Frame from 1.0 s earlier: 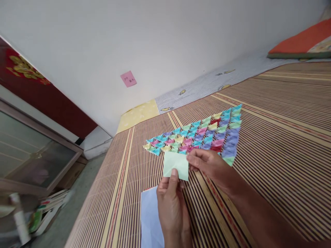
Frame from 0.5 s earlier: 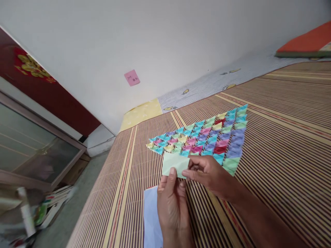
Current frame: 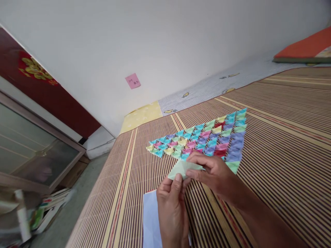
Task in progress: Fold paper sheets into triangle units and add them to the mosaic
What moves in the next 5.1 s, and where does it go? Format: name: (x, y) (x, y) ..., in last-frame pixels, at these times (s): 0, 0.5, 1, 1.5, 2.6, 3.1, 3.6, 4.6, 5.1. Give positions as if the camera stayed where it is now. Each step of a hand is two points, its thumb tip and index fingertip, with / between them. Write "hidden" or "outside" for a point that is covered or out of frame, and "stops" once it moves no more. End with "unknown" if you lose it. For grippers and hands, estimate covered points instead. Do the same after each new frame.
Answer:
light green origami paper: (183, 169) (185, 170) (177, 174) (179, 166) (182, 169) (187, 183) (183, 179) (177, 171) (190, 172)
left hand: (186, 175)/(180, 172) (180, 175)/(178, 175) (176, 184)/(179, 185) (176, 173)/(175, 173) (176, 172)/(170, 175) (181, 174)/(181, 180) (178, 173)/(177, 179) (171, 174)/(168, 175) (184, 173)/(184, 179)
right hand: (186, 170)/(187, 174) (183, 171)/(182, 177) (179, 173)/(180, 181) (183, 169)/(183, 177) (185, 169)/(191, 175) (188, 177)/(191, 178) (192, 162)/(191, 164) (187, 180)/(199, 188) (186, 165)/(197, 175)

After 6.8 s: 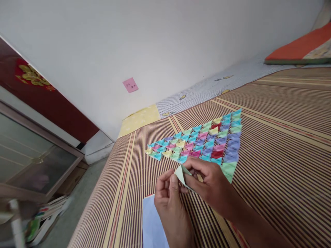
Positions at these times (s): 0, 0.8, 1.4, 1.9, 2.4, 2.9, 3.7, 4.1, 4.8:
light green origami paper: (182, 175) (179, 177) (178, 177) (179, 179) (187, 187) (193, 187) (180, 167) (176, 178) (175, 173)
left hand: (173, 174)/(173, 176) (176, 179)/(173, 178) (173, 176)/(173, 176) (172, 177)/(171, 183) (181, 178)/(178, 176) (182, 179)/(184, 185) (181, 177)/(178, 178) (173, 177)/(167, 171) (174, 180)/(173, 183)
right hand: (181, 174)/(183, 182) (192, 172)/(182, 179) (183, 171)/(183, 178) (183, 171)/(187, 179) (187, 177)/(193, 183) (184, 168)/(191, 180) (184, 168)/(190, 178) (184, 173)/(178, 179) (181, 173)/(183, 181)

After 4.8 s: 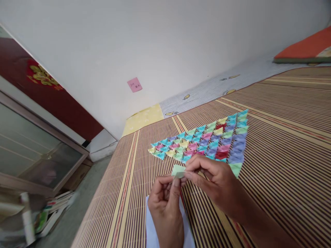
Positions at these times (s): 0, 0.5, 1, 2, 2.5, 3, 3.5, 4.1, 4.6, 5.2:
light green origami paper: (179, 172) (180, 173) (184, 179) (181, 177) (180, 179) (182, 178) (180, 173) (179, 173) (177, 176) (178, 181)
left hand: (178, 178)/(177, 181) (177, 175)/(173, 179) (179, 175)/(180, 178) (177, 176)/(174, 176) (178, 177)/(173, 176) (178, 176)/(174, 174) (183, 175)/(175, 174) (181, 177)/(175, 172) (180, 176)/(173, 175) (177, 179)/(171, 178)
right hand: (185, 172)/(187, 179) (186, 171)/(190, 178) (187, 176)/(187, 176) (184, 186)/(193, 193) (183, 185)/(194, 193) (184, 178)/(185, 183) (188, 171)/(181, 172) (186, 174)/(178, 171) (186, 176)/(174, 173) (188, 179)/(177, 181)

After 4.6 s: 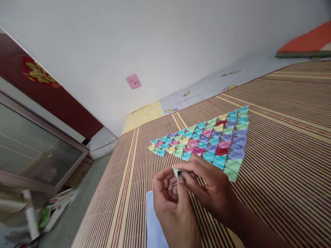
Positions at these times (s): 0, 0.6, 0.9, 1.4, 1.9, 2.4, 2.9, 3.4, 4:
light green origami paper: (176, 172) (178, 178) (180, 175) (178, 173) (187, 177) (189, 178) (184, 177) (176, 174) (180, 169)
left hand: (179, 172)/(172, 171) (177, 176)/(170, 175) (177, 176)/(171, 172) (174, 174)/(167, 165) (178, 172)/(178, 170) (183, 172)/(186, 171) (182, 173)/(180, 166) (173, 171)/(169, 176) (183, 173)/(181, 176)
right hand: (186, 172)/(174, 169) (187, 175)/(177, 177) (188, 172)/(180, 177) (188, 175)/(175, 175) (190, 172)/(174, 172) (184, 173)/(179, 174) (189, 169)/(178, 173) (187, 172)/(180, 176) (186, 169)/(188, 178)

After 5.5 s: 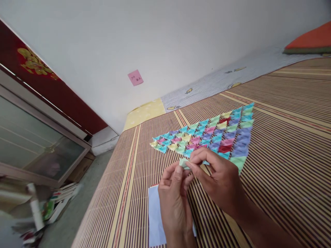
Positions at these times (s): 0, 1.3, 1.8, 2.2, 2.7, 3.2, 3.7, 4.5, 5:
left hand: (182, 165)/(178, 165) (178, 166)/(185, 169) (179, 166)/(184, 164) (184, 168)/(187, 170) (179, 168)/(176, 168) (179, 169)/(179, 165) (178, 169)/(177, 167) (180, 168)/(182, 173) (179, 166)/(183, 172)
right hand: (191, 161)/(194, 168) (190, 163)/(190, 169) (190, 162)/(191, 168) (189, 161)/(190, 169) (184, 171)/(190, 174) (193, 163)/(185, 165) (188, 164)/(189, 170) (185, 165)/(185, 169) (186, 164)/(188, 176)

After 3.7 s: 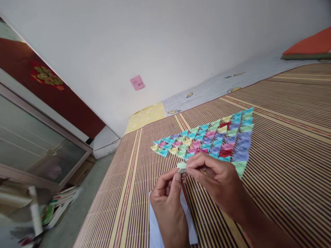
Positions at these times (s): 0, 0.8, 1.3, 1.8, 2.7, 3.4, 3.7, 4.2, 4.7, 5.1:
light green origami paper: (182, 168) (183, 171) (182, 170) (183, 173) (186, 170) (186, 170) (187, 170) (190, 174) (193, 175) (184, 174)
left hand: (179, 173)/(178, 171) (180, 172)/(183, 178) (180, 170)/(184, 177) (180, 175)/(178, 174) (175, 172)/(176, 175) (181, 172)/(183, 174) (187, 169)/(181, 163) (180, 168)/(180, 165) (188, 170)/(184, 165) (183, 169)/(175, 164)
right hand: (189, 168)/(190, 174) (185, 169)/(186, 173) (187, 168)/(189, 180) (189, 171)/(180, 173) (198, 163)/(198, 170) (195, 167)/(190, 171) (191, 167)/(189, 171) (192, 170)/(183, 168) (193, 174)/(184, 172) (193, 167)/(194, 173)

